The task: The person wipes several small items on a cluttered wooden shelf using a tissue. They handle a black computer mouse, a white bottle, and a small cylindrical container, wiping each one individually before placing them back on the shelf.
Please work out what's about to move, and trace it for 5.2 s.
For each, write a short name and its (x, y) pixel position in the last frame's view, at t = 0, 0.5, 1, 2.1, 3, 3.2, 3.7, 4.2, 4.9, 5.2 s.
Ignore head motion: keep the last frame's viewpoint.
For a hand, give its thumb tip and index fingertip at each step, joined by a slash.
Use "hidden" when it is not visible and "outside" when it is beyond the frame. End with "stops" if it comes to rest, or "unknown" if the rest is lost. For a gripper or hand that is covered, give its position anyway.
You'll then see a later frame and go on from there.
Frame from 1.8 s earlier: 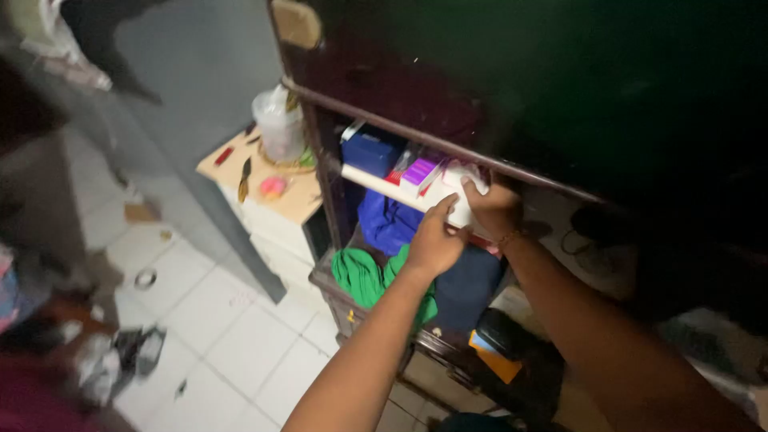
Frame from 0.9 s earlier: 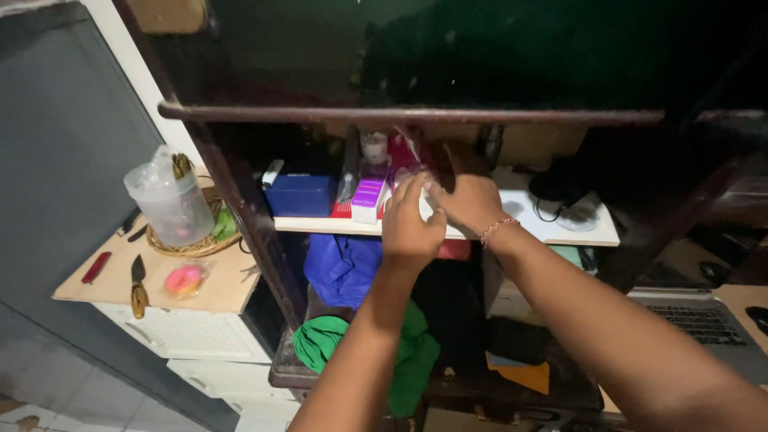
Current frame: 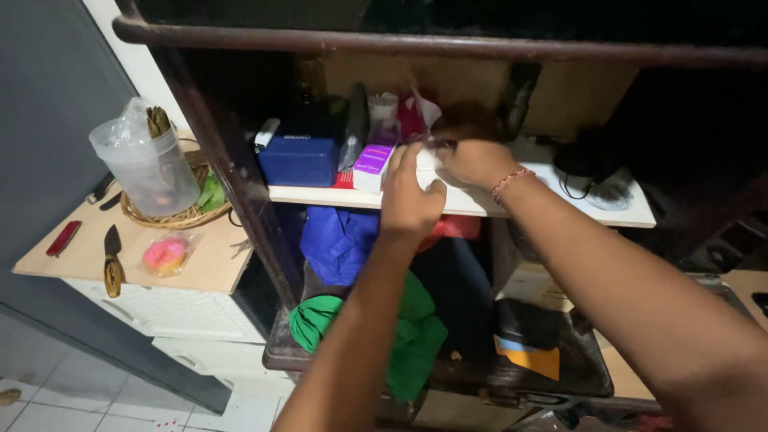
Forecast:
pink tissue pack: (419, 130) (439, 127) (478, 188) outside outside outside outside outside outside outside
white tissue sheet: hidden hidden (481, 186) outside outside outside outside outside outside outside
left hand: (436, 181)/(419, 142) (422, 161)/(406, 156) (494, 190)/(460, 184) outside outside outside outside outside outside outside
right hand: (424, 148)/(446, 153) (493, 144)/(482, 136) (569, 265)/(555, 231) outside outside outside outside outside outside outside

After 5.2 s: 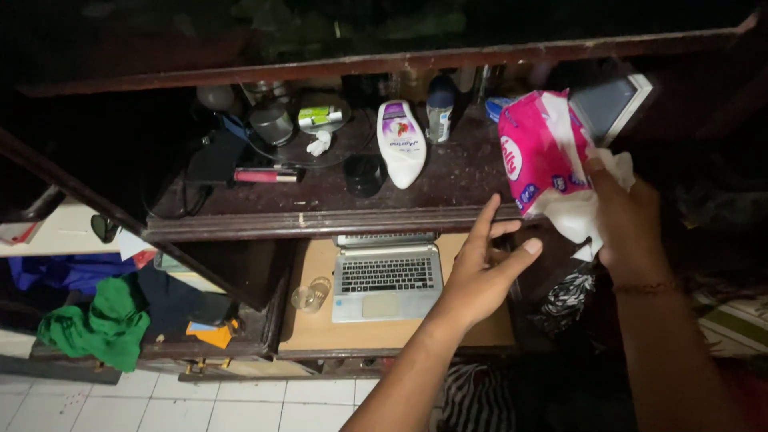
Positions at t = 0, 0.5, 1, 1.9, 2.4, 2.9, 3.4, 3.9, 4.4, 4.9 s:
pink tissue pack: (546, 154) (500, 172) (515, 178) (616, 164) (612, 181) (561, 151) (547, 134) stops
white tissue sheet: (584, 210) (557, 242) (566, 240) (649, 239) (646, 248) (588, 215) (569, 191) (573, 189) (590, 184) (582, 197)
flat yellow stick: (541, 142) (541, 142) (541, 142) (541, 142) (541, 138) (484, 132) stops
left hand: (533, 245)/(495, 196) (496, 229)/(453, 200) (527, 251)/(480, 205) (552, 227)/(543, 175) (550, 233)/(544, 167) (530, 225)/(519, 163) (536, 217)/(504, 151) (534, 192)/(518, 141) (539, 194)/(516, 145) (585, 225)/(577, 178)
right hand: (590, 159)/(591, 161) (549, 181)/(547, 195) (554, 178)/(556, 179) (677, 174)/(667, 184) (676, 194)/(656, 205) (612, 161)/(595, 176) (594, 138)/(579, 157) (595, 133)/(594, 136) (616, 140)/(618, 127) (605, 177)/(602, 139)

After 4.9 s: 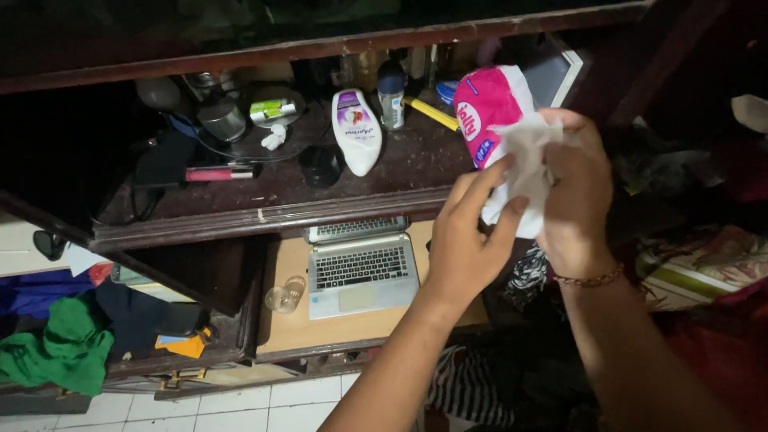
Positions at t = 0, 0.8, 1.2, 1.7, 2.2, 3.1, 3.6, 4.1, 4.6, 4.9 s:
white tissue sheet: (523, 174) (362, 173) (275, 207) (258, 210) (311, 167) (360, 166) (337, 169) (355, 206) (377, 221) (342, 235)
small round black jar: (320, 164) (320, 164) (320, 164) (320, 164) (320, 164) (320, 164) (320, 164) (330, 196) (325, 238) (333, 252)
left hand: (526, 200)/(515, 156) (349, 207)/(345, 187) (194, 220)/(189, 202) (203, 210)/(182, 176) (199, 228)/(186, 190) (251, 261)/(246, 220) (308, 238)/(300, 201) (298, 200)/(306, 196) (330, 232)/(312, 213) (351, 233)/(334, 210)
right hand: (544, 154)/(539, 118) (365, 194)/(368, 180) (273, 213)/(281, 201) (253, 212)/(254, 199) (285, 155)/(331, 129) (345, 135)/(363, 127) (312, 184)/(333, 148) (325, 225)/(338, 177) (399, 216)/(372, 185) (365, 245)/(335, 222)

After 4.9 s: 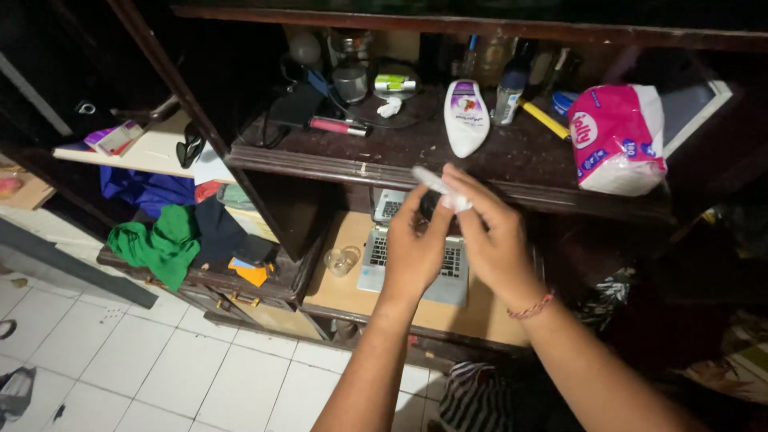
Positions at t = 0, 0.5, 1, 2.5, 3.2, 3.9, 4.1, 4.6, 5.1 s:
white tissue sheet: (445, 191) (451, 226) (464, 228) (474, 213) (473, 188) (481, 174) stops
small round black jar: (430, 205) (424, 184) (435, 191) (432, 199) (424, 158) (426, 141) (428, 145) (430, 152) (433, 156)
left hand: (450, 194)/(436, 173) (439, 191)/(416, 152) (437, 209)/(426, 168) (411, 175)/(435, 207) (389, 146)/(438, 162) (389, 143)/(432, 142) (392, 145)/(435, 147) (402, 150)/(433, 148) (407, 156)/(438, 155)
right hand: (462, 206)/(443, 177) (440, 186)/(438, 169) (434, 188)/(443, 182) (447, 218)/(427, 170) (431, 185)/(425, 126) (435, 167)/(441, 105) (437, 171)/(442, 108) (438, 178)/(433, 119) (441, 185)/(432, 123)

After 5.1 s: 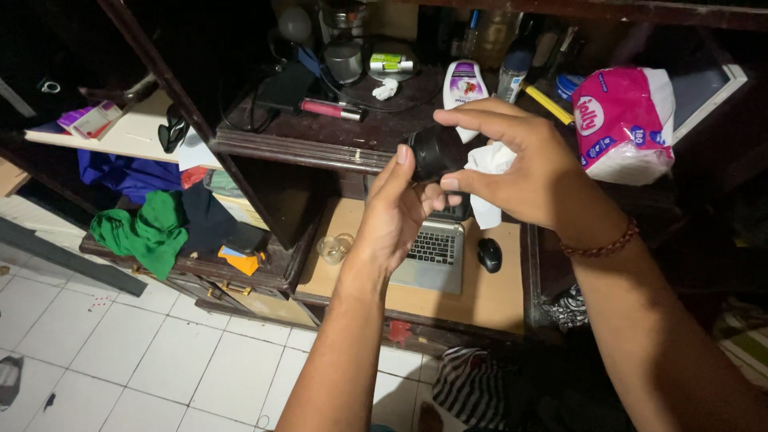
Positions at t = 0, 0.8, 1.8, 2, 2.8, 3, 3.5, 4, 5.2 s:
white tissue sheet: (488, 174) (478, 195) (473, 213) (477, 206) (466, 197) (477, 181) (453, 147) (469, 148) (450, 163)
small round black jar: (437, 151) (434, 157) (438, 161) (433, 157) (433, 169) (430, 167) (460, 180) (430, 155) (420, 161)
left hand: (408, 150)/(440, 149) (410, 159)/(431, 170) (436, 176)/(432, 149) (428, 172)/(428, 147) (437, 158)/(436, 152) (414, 151)/(430, 152) (461, 156)/(464, 152) (424, 148)/(425, 135) (435, 165)/(416, 157)
right hand: (444, 181)/(437, 115) (444, 164)/(443, 112) (456, 154)/(447, 157) (448, 169)/(446, 140) (435, 195)/(444, 143) (474, 177)/(454, 131) (474, 136)/(446, 132) (469, 159)/(465, 121) (462, 197)/(461, 151)

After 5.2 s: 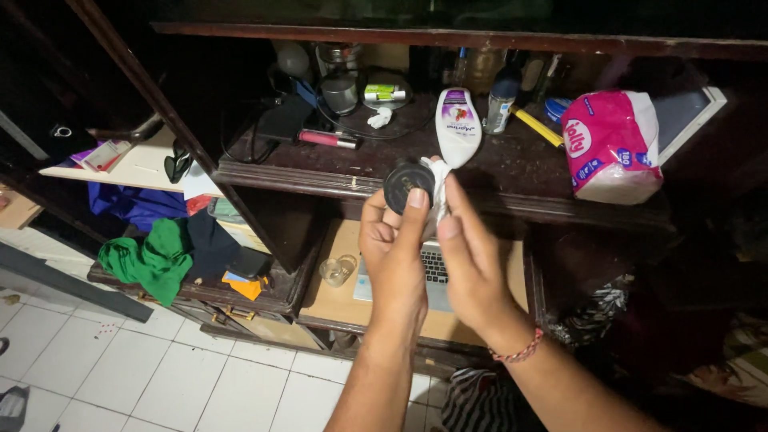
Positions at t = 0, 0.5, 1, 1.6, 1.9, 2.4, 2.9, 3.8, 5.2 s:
white tissue sheet: (437, 190) (434, 191) (435, 182) (429, 170) (416, 172) (430, 182) (434, 203) (426, 219) (231, 190)
small round black jar: (408, 188) (405, 196) (435, 212) (423, 204) (399, 199) (414, 208) (398, 206) (408, 231) (243, 204)
left hand: (422, 192)/(405, 185) (422, 191)/(415, 187) (456, 208)/(440, 197) (442, 202)/(412, 180) (402, 190)/(381, 178) (419, 197)/(409, 178) (399, 192)/(393, 174) (388, 210)/(414, 206) (243, 203)/(241, 166)
right hand: (449, 223)/(448, 177) (442, 231)/(439, 175) (458, 213)/(437, 163) (459, 204)/(441, 160) (436, 231)/(426, 176) (447, 223)/(446, 180) (429, 234)/(431, 202) (442, 239)/(434, 213) (241, 227)/(246, 188)

